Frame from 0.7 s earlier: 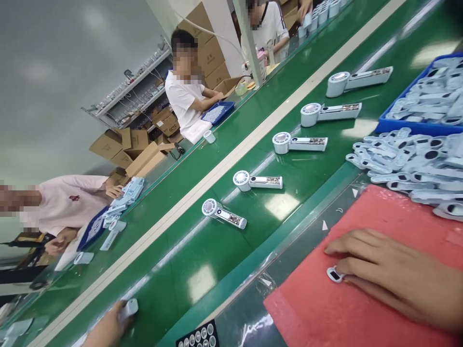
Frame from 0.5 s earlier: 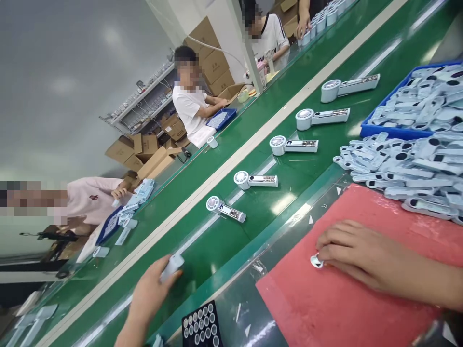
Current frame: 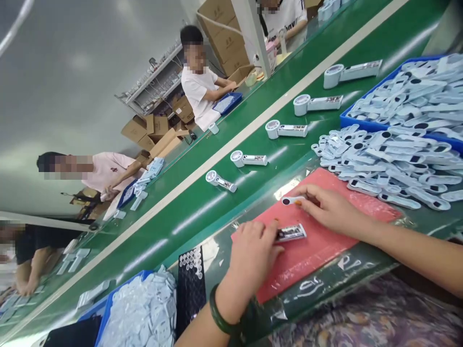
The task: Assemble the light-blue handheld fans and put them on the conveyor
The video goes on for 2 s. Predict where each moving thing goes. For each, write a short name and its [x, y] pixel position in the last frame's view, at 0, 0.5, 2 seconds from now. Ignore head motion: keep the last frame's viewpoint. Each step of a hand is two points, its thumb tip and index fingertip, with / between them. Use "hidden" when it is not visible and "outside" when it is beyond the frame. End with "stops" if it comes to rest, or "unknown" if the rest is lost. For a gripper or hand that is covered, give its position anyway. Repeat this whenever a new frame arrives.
light-blue handheld fan body: [285, 234] [268, 244] [286, 255]
light-blue handle cover with black oval: [294, 200] [274, 235] [288, 250]
left hand: [280, 248]/[278, 223] [276, 245]/[271, 232] [281, 260]/[283, 250]
right hand: [298, 200]/[292, 198] [276, 232]/[275, 234] [293, 253]/[280, 245]

